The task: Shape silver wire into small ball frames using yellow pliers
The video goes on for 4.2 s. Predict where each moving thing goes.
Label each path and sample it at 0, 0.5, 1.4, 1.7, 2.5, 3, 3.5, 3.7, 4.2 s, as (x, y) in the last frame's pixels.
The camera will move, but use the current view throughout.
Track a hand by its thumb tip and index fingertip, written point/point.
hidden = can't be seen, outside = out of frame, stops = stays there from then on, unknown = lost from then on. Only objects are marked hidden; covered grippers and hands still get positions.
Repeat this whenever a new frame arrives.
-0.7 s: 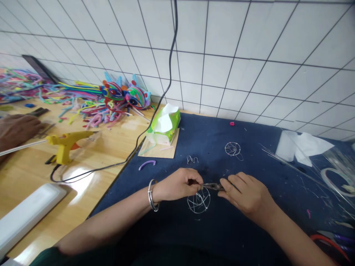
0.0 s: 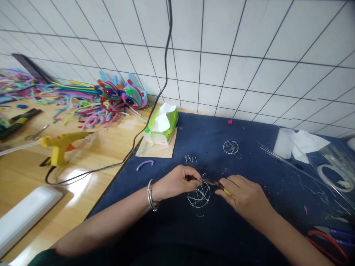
silver wire ball frame: (199, 194) (201, 195) (205, 187) (204, 186) (195, 193) (193, 197) stops
right hand: (221, 190)/(221, 185) (222, 192)/(224, 188) (222, 193)/(225, 190) (222, 195)/(225, 191) (225, 193)/(224, 185) (228, 190)/(222, 183) (229, 189)/(221, 185) (227, 188)/(222, 182) (220, 193)/(219, 186)

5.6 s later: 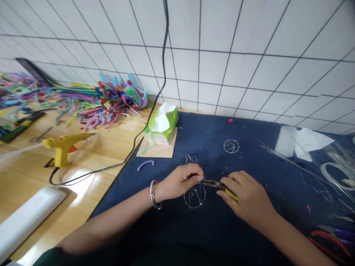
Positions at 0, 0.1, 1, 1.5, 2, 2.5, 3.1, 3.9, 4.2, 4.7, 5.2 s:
right hand: (223, 191)/(222, 185) (222, 192)/(222, 185) (221, 192)/(220, 188) (222, 192)/(221, 186) (223, 191)/(222, 187) (222, 192)/(223, 191) (223, 191)/(223, 188) (222, 193)/(222, 192) (221, 191)/(220, 189) (220, 193)/(219, 191) (219, 194)/(220, 194)

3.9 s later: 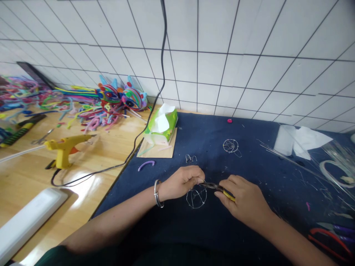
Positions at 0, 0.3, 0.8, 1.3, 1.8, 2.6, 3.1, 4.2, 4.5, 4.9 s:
yellow-handled pliers: (220, 188) (221, 186) (220, 188) (220, 189) (220, 189) (216, 176) (213, 176) (212, 183) stops
silver wire ball frame: (196, 196) (197, 195) (196, 196) (194, 196) (195, 198) (198, 199) (200, 199) (203, 194) stops
left hand: (202, 178)/(201, 186) (201, 176)/(201, 182) (201, 178)/(201, 184) (202, 178)/(201, 183) (203, 181)/(202, 185) (204, 183)/(206, 185) (202, 189)/(206, 185) (199, 184)/(203, 183) (200, 186)/(206, 186) (203, 184)/(209, 185)
right hand: (221, 192)/(222, 190) (221, 190)/(220, 187) (220, 192)/(219, 189) (219, 192)/(219, 192) (220, 193)/(219, 191) (213, 187)/(214, 180) (212, 184)/(209, 179) (216, 186)/(209, 183) stops

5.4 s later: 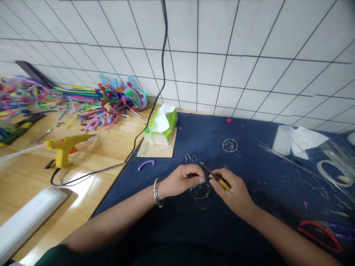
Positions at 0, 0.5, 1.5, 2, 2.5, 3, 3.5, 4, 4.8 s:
yellow-handled pliers: (215, 177) (219, 181) (212, 172) (211, 173) (215, 172) (213, 175) (214, 175) (225, 173) (221, 186)
left hand: (205, 180)/(205, 182) (202, 173)/(200, 179) (203, 177)/(201, 182) (203, 178)/(201, 182) (204, 180)/(204, 179) (201, 177)/(202, 180) (202, 175)/(203, 178) (201, 172)/(201, 177) (200, 172)/(201, 177)
right hand: (215, 181)/(212, 176) (221, 184)/(218, 183) (211, 178)/(209, 177) (206, 182)/(206, 178) (209, 182)/(209, 176) (208, 186)/(208, 177) (209, 185)/(208, 178) (223, 178)/(221, 175) (222, 190)/(221, 186)

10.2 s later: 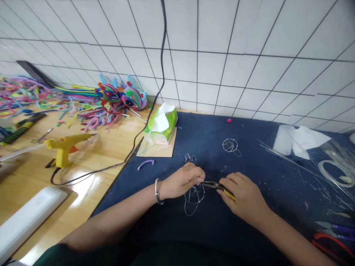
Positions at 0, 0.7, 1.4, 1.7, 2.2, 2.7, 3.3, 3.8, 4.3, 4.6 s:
silver wire ball frame: (194, 194) (199, 193) (203, 194) (203, 193) (203, 193) (204, 192) (205, 192) (206, 194) stops
right hand: (223, 190)/(221, 186) (223, 191)/(221, 189) (224, 192)/(222, 189) (223, 191)/(223, 189) (222, 191)/(223, 190) (223, 191)/(223, 189) (228, 192)/(223, 187) (226, 192)/(224, 189) (225, 193)/(225, 192) (225, 194)/(225, 194)

